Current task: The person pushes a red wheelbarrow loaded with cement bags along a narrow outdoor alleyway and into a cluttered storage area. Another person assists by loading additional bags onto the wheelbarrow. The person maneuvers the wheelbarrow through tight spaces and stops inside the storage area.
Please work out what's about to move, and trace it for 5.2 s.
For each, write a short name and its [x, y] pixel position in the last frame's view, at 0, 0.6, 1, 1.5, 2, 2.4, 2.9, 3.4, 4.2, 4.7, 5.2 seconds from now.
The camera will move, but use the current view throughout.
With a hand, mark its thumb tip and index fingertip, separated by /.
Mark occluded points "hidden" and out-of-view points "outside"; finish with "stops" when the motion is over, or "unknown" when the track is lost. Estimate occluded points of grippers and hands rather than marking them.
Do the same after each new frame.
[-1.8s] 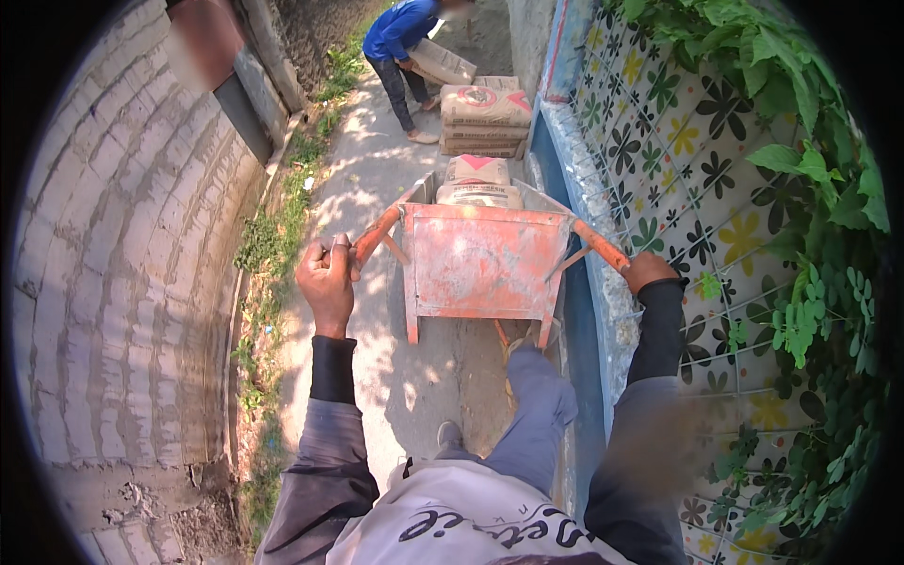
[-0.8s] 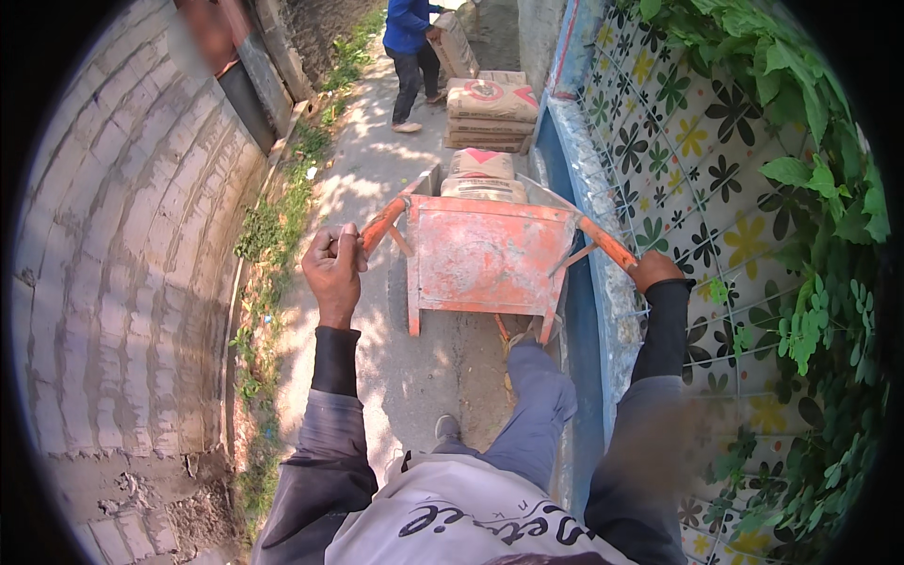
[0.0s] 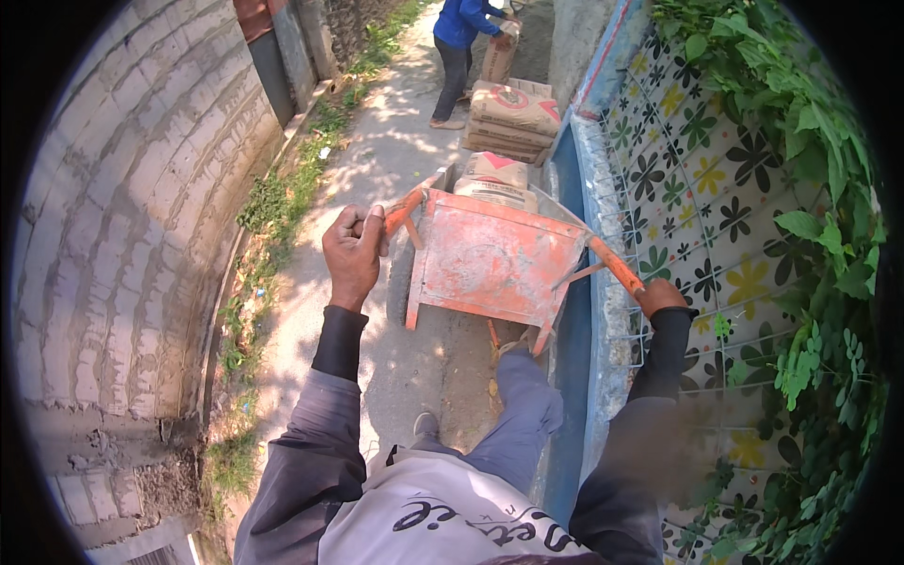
red wheelbarrow: [499, 253] [500, 255] [512, 255] [542, 287] [533, 290] [531, 292] [546, 270] [512, 259] [522, 257] [534, 264] [540, 260]
left hand: [377, 209]/[381, 221] [377, 209]/[380, 222] [379, 204]/[382, 216] [352, 209]/[351, 190] [442, 207]/[444, 189] [527, 220]/[532, 207] [345, 178]/[355, 173] [340, 190]/[368, 199] [374, 203]/[380, 225] [371, 201]/[375, 218] [365, 200]/[369, 214]
right hand: [636, 292]/[652, 297] [636, 293]/[652, 296] [635, 301]/[651, 300] [622, 279]/[620, 278] [607, 254]/[607, 253] [597, 252]/[599, 250] [612, 272]/[614, 276] [627, 292]/[641, 292] [634, 279]/[647, 283] [660, 280]/[656, 277] [666, 279]/[661, 276]

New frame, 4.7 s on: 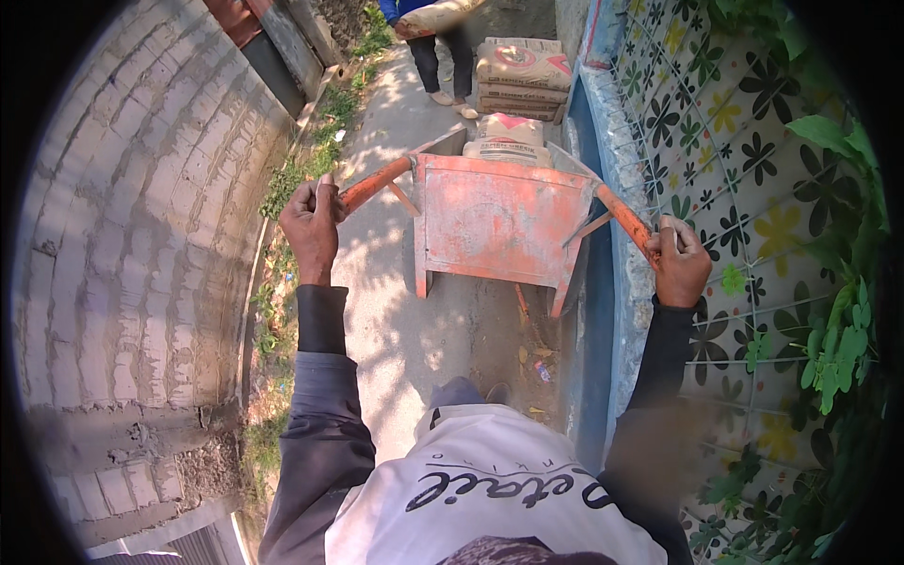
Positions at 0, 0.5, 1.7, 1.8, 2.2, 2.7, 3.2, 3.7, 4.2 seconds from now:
red wheelbarrow: [501, 216] [505, 211] [497, 229] [497, 228] [495, 238] [489, 236] [489, 235] [492, 237] [493, 253]
left hand: [326, 178]/[335, 193] [319, 178]/[329, 190] [307, 194]/[316, 209] [309, 191]/[318, 207] [308, 190]/[317, 207] [309, 191]/[319, 214] [309, 191]/[318, 213] [309, 188]/[319, 207] [318, 182]/[325, 197]
right hand: [666, 226]/[662, 223] [673, 225]/[667, 222] [671, 258]/[663, 250] [671, 253]/[663, 245] [669, 249]/[660, 243] [667, 252]/[658, 245] [666, 254]/[658, 246] [666, 251]/[657, 244] [645, 251]/[648, 251]

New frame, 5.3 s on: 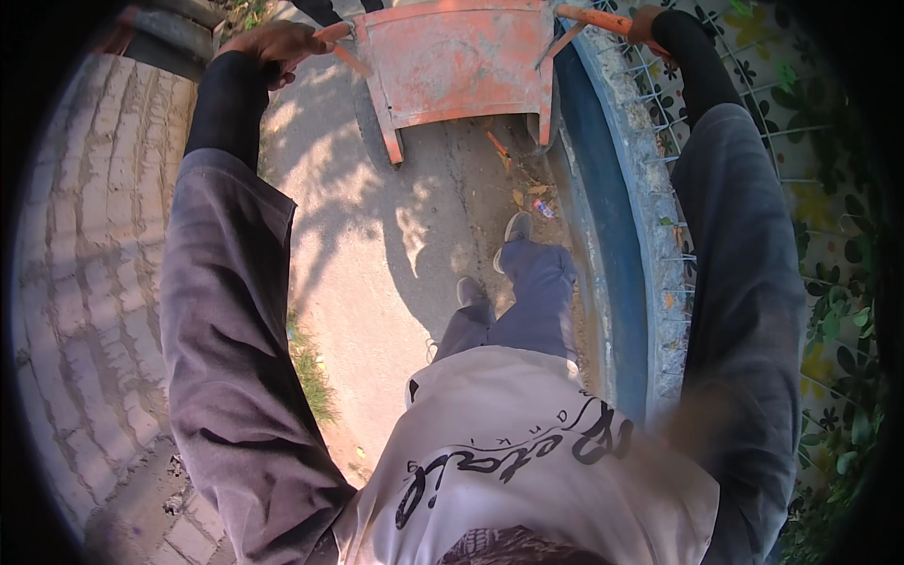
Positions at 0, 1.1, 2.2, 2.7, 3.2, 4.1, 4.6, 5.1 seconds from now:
left hand: [325, 47]/[321, 47] [340, 41]/[323, 47] [321, 63]/[306, 69] [315, 64]/[305, 70] [308, 66]/[298, 74] [326, 58]/[297, 75] [333, 50]/[298, 74] [329, 47]/[295, 74]
right hand: [635, 50]/[652, 41] [635, 45]/[652, 43] [624, 49]/[635, 48] [627, 49]/[633, 46] [623, 51]/[628, 43] [624, 51]/[630, 40] stops

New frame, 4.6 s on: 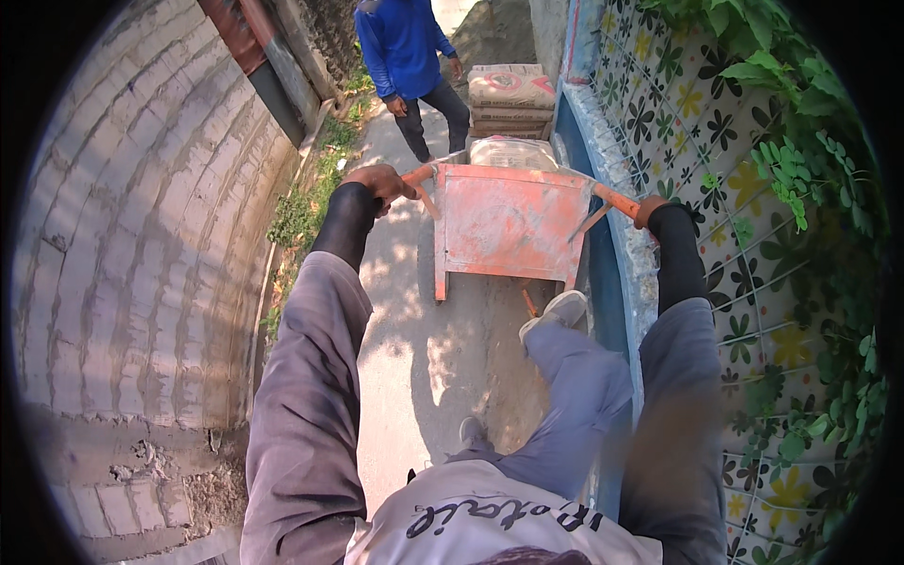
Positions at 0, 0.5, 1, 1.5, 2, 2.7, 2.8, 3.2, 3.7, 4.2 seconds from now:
red wheelbarrow: [510, 219] [507, 218] [513, 221] [525, 220] [511, 220] [505, 221] [506, 221] [504, 234] [514, 257] [514, 256]
left hand: [417, 195]/[388, 204] [415, 191]/[386, 202] [413, 191]/[387, 199] [417, 191]/[390, 198] [411, 194]/[384, 200] [414, 196]/[389, 202] [413, 197]/[390, 203] [397, 196]/[387, 200] [411, 240]/[400, 247] [427, 400]/[403, 376]
right hand: [638, 226]/[645, 218] [637, 221]/[646, 221] [637, 223]/[644, 220] [633, 225]/[640, 217] [635, 222]/[643, 216] [637, 224]/[646, 224] [638, 225]/[647, 225] [640, 229]/[647, 227] [653, 253]/[661, 250] [620, 379]/[637, 370]

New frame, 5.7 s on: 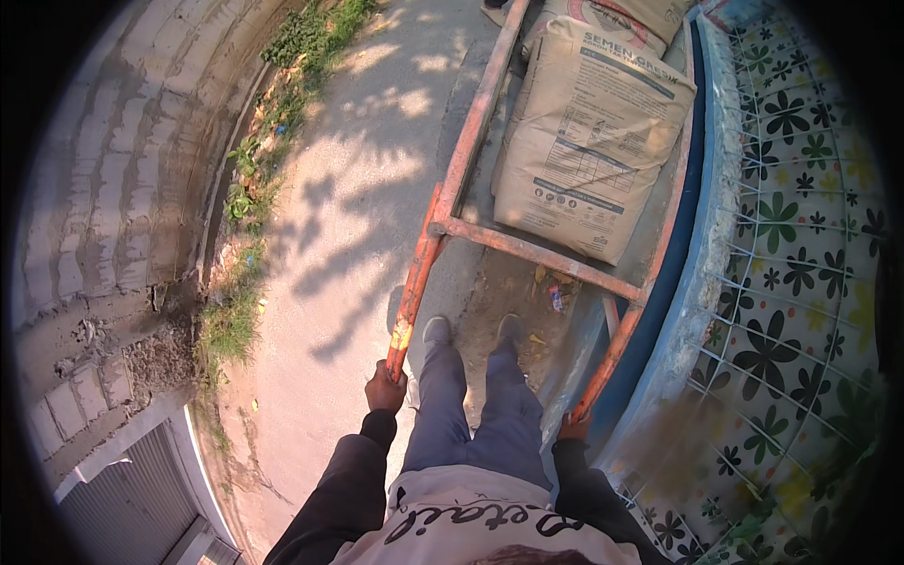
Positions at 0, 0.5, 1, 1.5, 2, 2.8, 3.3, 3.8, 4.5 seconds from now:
red wheelbarrow: [572, 184] [573, 179] [565, 173] [547, 139] [482, 116] [406, 350] [402, 333] [390, 334] [366, 342]
left hand: [401, 371]/[389, 365] [410, 371]/[395, 363] [406, 365]/[393, 359] [417, 370]/[405, 366] [420, 361]/[409, 359] [408, 373]/[380, 389] [567, 396]/[591, 400] [574, 397]/[580, 397] [554, 406]/[563, 403]
right hand: [568, 408]/[587, 404] [561, 379]/[572, 369] [425, 272]/[411, 255] [443, 278]/[432, 269] [450, 272]/[434, 256] [428, 329]/[411, 314] [415, 328]/[399, 317] [404, 327]/[392, 315] [381, 330]/[371, 321]

